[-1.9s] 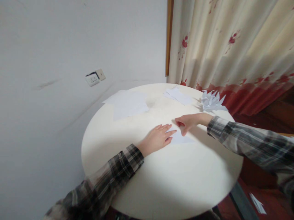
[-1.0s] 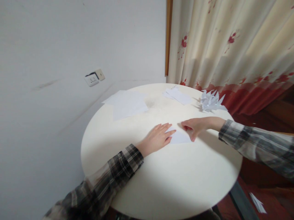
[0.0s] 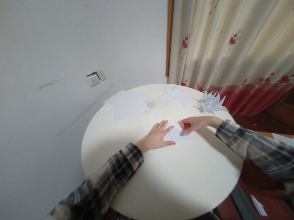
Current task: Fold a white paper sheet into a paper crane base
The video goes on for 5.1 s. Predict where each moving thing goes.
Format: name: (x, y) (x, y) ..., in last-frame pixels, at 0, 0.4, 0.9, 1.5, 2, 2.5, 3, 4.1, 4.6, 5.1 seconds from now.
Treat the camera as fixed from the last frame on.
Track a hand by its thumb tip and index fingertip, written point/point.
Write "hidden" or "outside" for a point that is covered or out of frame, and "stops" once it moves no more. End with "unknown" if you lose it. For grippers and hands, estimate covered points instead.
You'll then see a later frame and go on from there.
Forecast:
folded white paper sheet: (177, 134) (180, 132) (180, 132) (176, 124) (169, 112) (171, 117) (171, 121) (164, 134) (167, 130) (166, 122)
left hand: (174, 143)/(173, 127) (176, 142)/(174, 125) (173, 142)/(174, 131) (164, 127)/(170, 122) (160, 119)/(164, 111) (159, 124)/(167, 107) (158, 122)/(166, 108) (161, 114)/(166, 116) (162, 118)/(164, 117) (159, 113)/(164, 114)
right hand: (184, 136)/(186, 130) (171, 111)/(175, 119) (172, 115)/(174, 121) (178, 106)/(172, 116) (167, 120)/(167, 112) (169, 121)/(164, 112) (173, 118)/(171, 109) (170, 126)/(160, 121) (174, 121)/(173, 121) (163, 133)/(164, 133)

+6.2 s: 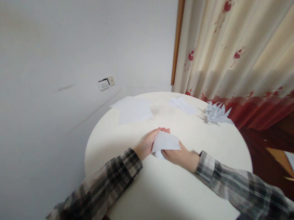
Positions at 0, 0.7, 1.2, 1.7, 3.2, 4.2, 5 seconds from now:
folded white paper sheet: (165, 142) (158, 137) (162, 146) (163, 141) (165, 152) (166, 147) (168, 140)
left hand: (161, 129)/(166, 130) (154, 125)/(157, 122) (164, 129)/(165, 128) (163, 129)/(163, 133) (165, 135)/(163, 135) (166, 135)/(163, 139) (158, 129)/(156, 136)
right hand: (164, 147)/(159, 143) (177, 133)/(173, 134) (167, 137)/(169, 138) (169, 131)/(172, 135) (166, 139)/(171, 143) (168, 134)/(173, 140) (172, 130)/(175, 135)

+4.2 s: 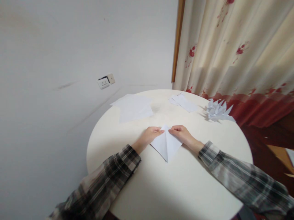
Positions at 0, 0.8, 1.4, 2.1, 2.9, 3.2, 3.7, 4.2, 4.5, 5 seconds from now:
folded white paper sheet: (166, 143) (168, 137) (166, 140) (166, 138) (168, 142) (167, 143) (170, 143) (171, 141) (171, 141) (167, 139)
left hand: (166, 131)/(163, 135) (158, 125)/(156, 133) (162, 128)/(162, 132) (163, 127)/(158, 133) (162, 134)/(169, 131) (160, 134)/(169, 130) (168, 144)/(172, 140) (170, 157)/(174, 137) stops
right hand: (168, 131)/(173, 136) (172, 126)/(175, 131) (170, 128)/(172, 132) (170, 129)/(175, 132) (171, 133)/(176, 132) (172, 135)/(167, 134) (176, 138)/(168, 130) (178, 139)/(171, 130) (181, 140)/(174, 131) (174, 151)/(168, 147)

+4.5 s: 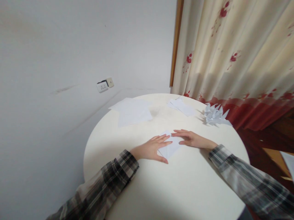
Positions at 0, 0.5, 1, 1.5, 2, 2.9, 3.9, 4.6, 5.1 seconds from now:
folded white paper sheet: (170, 146) (166, 144) (168, 143) (169, 142) (167, 141) (168, 139) (168, 135) (171, 139) (168, 138)
left hand: (168, 166)/(172, 143) (168, 164)/(171, 142) (165, 160)/(172, 146) (165, 160)/(171, 145) (165, 155)/(170, 151) (166, 155)/(166, 155) (171, 152)/(175, 142) (166, 144)/(167, 134) (167, 144)/(168, 133)
right hand: (180, 145)/(172, 136) (173, 157)/(167, 152) (171, 161)/(167, 158) (171, 160)/(168, 159) (173, 159)/(169, 158) (172, 156)/(168, 155) (174, 157)/(173, 161) (176, 156)/(169, 158) (171, 141)/(167, 132)

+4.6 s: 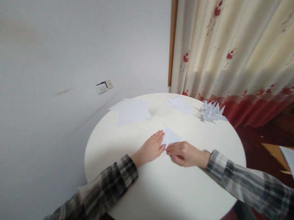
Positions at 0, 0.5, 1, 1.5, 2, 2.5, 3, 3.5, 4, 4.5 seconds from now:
folded white paper sheet: (169, 139) (166, 139) (167, 144) (165, 145) (166, 145) (167, 144) (166, 158) stops
left hand: (164, 145)/(165, 134) (166, 145)/(166, 134) (165, 146)/(168, 134) (157, 140)/(164, 138) (150, 144)/(159, 141) (149, 146)/(155, 144) (163, 149)/(167, 147) (160, 148)/(168, 149) stops
right hand: (173, 156)/(167, 159) (169, 142)/(165, 133) (168, 145)/(166, 136) (169, 146)/(167, 136) (171, 145)/(169, 136) (171, 145)/(169, 136) (167, 143)/(167, 146) (167, 145)/(171, 141) (170, 149)/(172, 142) (175, 154)/(177, 145)

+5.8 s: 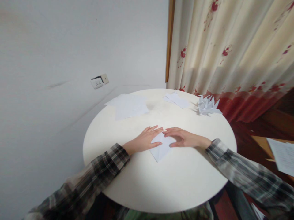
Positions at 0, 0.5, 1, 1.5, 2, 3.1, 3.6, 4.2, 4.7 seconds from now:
folded white paper sheet: (161, 147) (166, 143) (166, 139) (166, 139) (166, 138) (163, 139) (166, 135) (162, 131) (166, 130)
left hand: (162, 144)/(164, 130) (163, 150)/(169, 138) (165, 158)/(171, 141) (165, 154)/(172, 141) (166, 144)/(167, 146) (155, 136)/(163, 132) (161, 138)/(172, 134) (167, 144)/(170, 133) (171, 139)/(169, 128)
right hand: (171, 148)/(164, 138) (174, 145)/(166, 133) (173, 145)/(166, 131) (172, 142)/(166, 130) (172, 146)/(167, 132) (169, 136)/(165, 135) (169, 130)/(169, 130) (171, 132)/(167, 130) (173, 124)/(173, 125)

